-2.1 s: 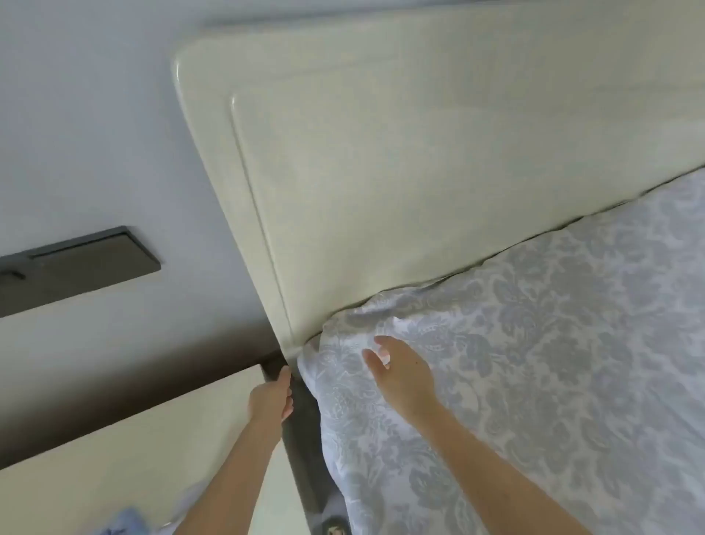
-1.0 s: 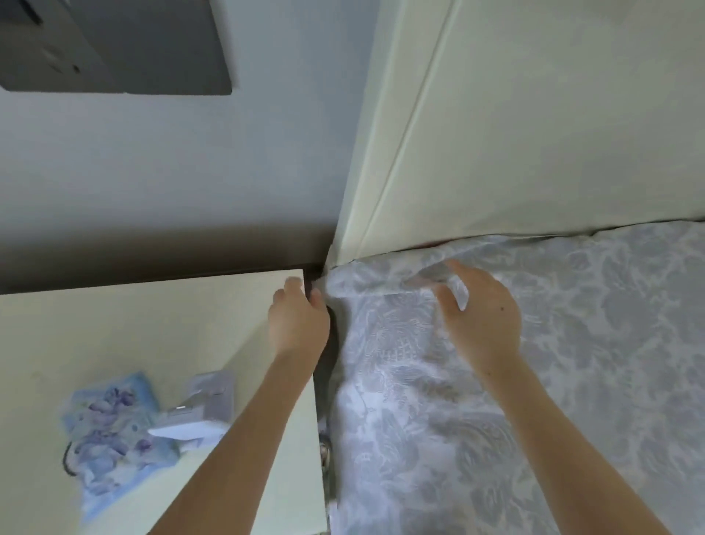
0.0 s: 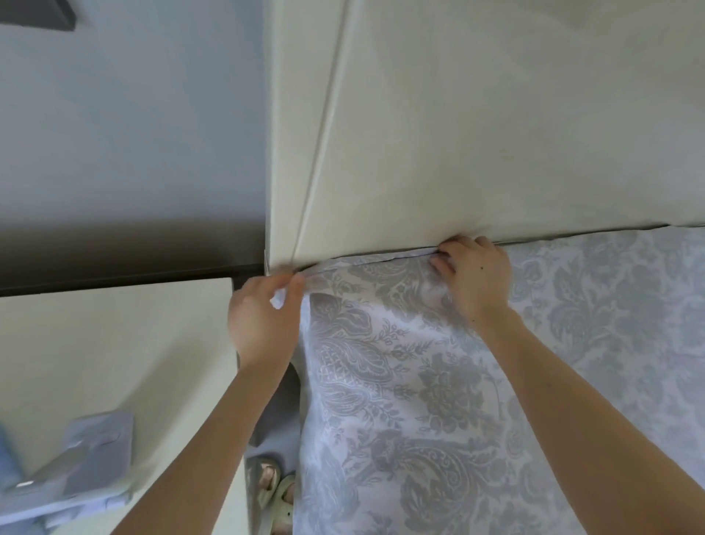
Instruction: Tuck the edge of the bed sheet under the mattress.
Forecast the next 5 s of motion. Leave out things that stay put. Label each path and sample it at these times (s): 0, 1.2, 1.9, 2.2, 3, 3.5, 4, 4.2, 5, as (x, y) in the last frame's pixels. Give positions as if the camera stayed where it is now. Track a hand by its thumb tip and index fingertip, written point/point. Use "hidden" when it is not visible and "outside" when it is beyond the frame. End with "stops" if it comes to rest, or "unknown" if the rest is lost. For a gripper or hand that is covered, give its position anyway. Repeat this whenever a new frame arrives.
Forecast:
grey floral bed sheet: (507, 381) (460, 440) outside outside outside outside outside outside outside
left hand: (295, 270)/(294, 276) (287, 312)/(289, 310) outside outside outside outside outside outside outside
right hand: (437, 255)/(443, 259) (407, 258)/(409, 271) outside outside outside outside outside outside outside

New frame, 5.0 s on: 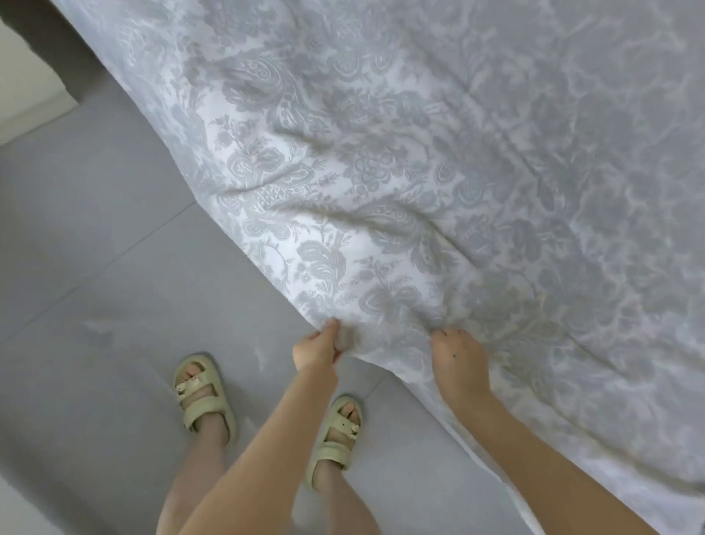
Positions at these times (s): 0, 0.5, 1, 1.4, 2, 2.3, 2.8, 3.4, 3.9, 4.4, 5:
grey floral bed sheet: (452, 199) (462, 222) (455, 243) (461, 328) (468, 225) (468, 225) (617, 365) (648, 385) outside outside outside
left hand: (337, 318)/(333, 338) (311, 368)/(329, 391) (395, 365)/(396, 360) (360, 489)/(343, 529) (352, 485)/(348, 496) (486, 516)/(492, 519) outside/(624, 515) outside/(640, 503) outside outside outside
right hand: (452, 385)/(441, 370) (455, 366)/(462, 350) (451, 436)/(462, 383) (456, 422)/(457, 384) (531, 483)/(534, 446) outside/(651, 530) outside outside outside outside outside

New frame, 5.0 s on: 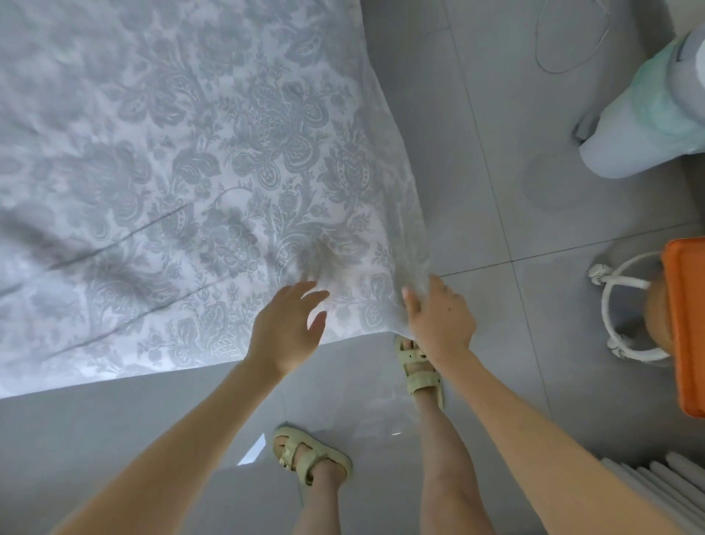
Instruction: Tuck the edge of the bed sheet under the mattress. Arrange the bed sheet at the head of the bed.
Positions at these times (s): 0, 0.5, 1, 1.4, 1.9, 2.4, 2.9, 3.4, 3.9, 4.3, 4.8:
grey floral bed sheet: (198, 182) (101, 216) (73, 127) (73, 127) (73, 127) (73, 127) (73, 127) outside outside outside outside
left hand: (323, 309)/(327, 286) (226, 360)/(233, 367) (132, 426)/(135, 425) outside outside outside outside outside outside outside outside
right hand: (403, 290)/(424, 286) (409, 315)/(406, 322) (210, 350)/(184, 372) outside outside outside outside outside outside outside outside

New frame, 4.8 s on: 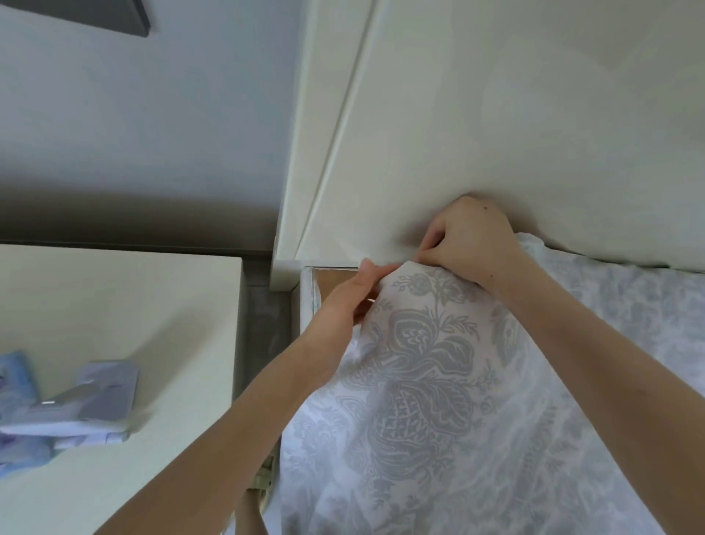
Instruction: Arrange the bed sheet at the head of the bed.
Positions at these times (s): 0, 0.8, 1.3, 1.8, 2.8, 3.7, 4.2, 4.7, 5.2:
grey floral bed sheet: (496, 397) (531, 408) (523, 419) (524, 426) (448, 379) (437, 363) (432, 373) (417, 391) (420, 406)
left hand: (373, 253)/(421, 275) (390, 251)/(429, 269) (400, 269)/(418, 294) (361, 244)/(384, 291) (339, 275)/(345, 291) (305, 264)/(336, 281) (290, 263)/(304, 271) (305, 264)/(324, 266) (302, 365)/(320, 381)
right hand: (411, 253)/(414, 247) (439, 262)/(427, 276) (421, 259)/(390, 280) (426, 253)/(404, 312) (315, 249)/(327, 275) (343, 279)/(348, 263) (329, 274)/(330, 261) (331, 274)/(329, 269) (302, 341)/(323, 344)

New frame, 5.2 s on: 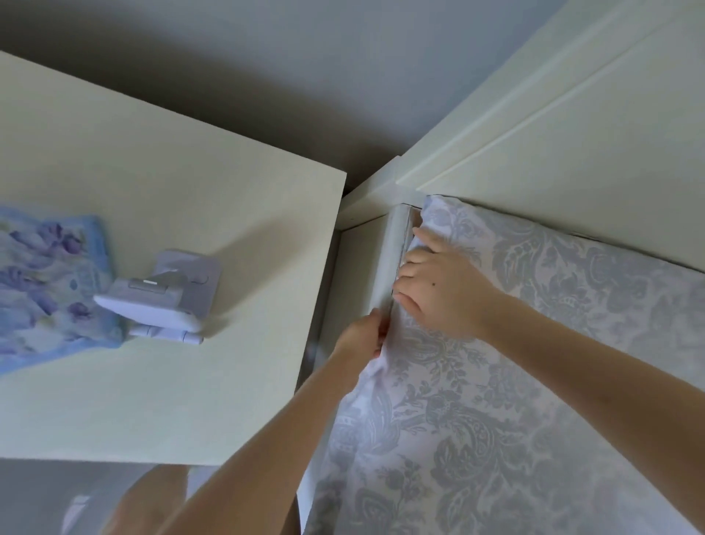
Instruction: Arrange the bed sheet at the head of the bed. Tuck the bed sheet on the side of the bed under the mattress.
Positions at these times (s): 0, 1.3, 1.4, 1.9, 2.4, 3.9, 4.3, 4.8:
grey floral bed sheet: (518, 386) (521, 440) (521, 439) (608, 531) (596, 417) (483, 508) outside outside
left hand: (377, 310)/(395, 331) (362, 407)/(378, 430) (374, 421)/(389, 443) (384, 329)/(398, 332) (529, 232)/(516, 220) outside outside outside
right hand: (401, 285)/(417, 294) (364, 397)/(383, 397) (372, 397)/(386, 397) (498, 347)/(481, 330) (577, 238)/(569, 246) outside/(350, 496) outside/(350, 500) (314, 529)/(351, 487)

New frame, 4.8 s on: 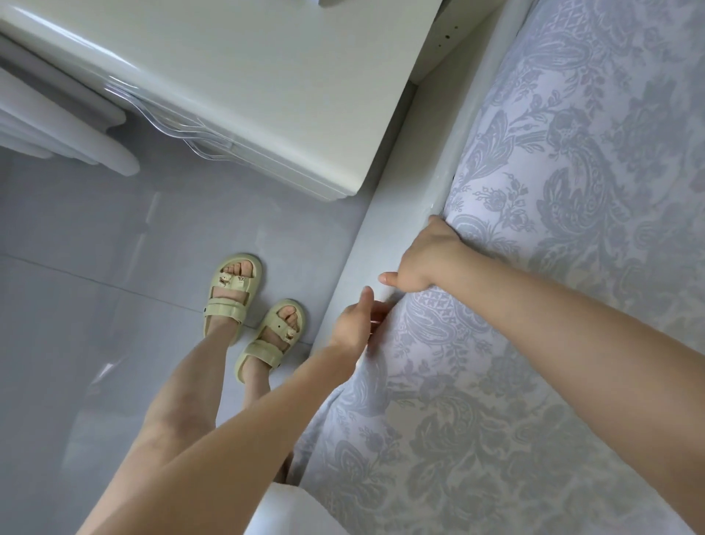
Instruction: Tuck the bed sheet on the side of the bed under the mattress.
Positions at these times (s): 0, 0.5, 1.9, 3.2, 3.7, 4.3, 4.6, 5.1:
grey floral bed sheet: (540, 303) (526, 334) (460, 424) (454, 498) outside outside outside outside
left hand: (366, 290)/(397, 311) (368, 326)/(381, 337) (312, 418)/(328, 422) (271, 476)/(304, 502) outside outside outside outside
right hand: (379, 276)/(413, 267) (371, 273)/(424, 285) (303, 406)/(346, 391) (290, 456)/(336, 435) outside outside/(300, 525) outside/(300, 520) outside

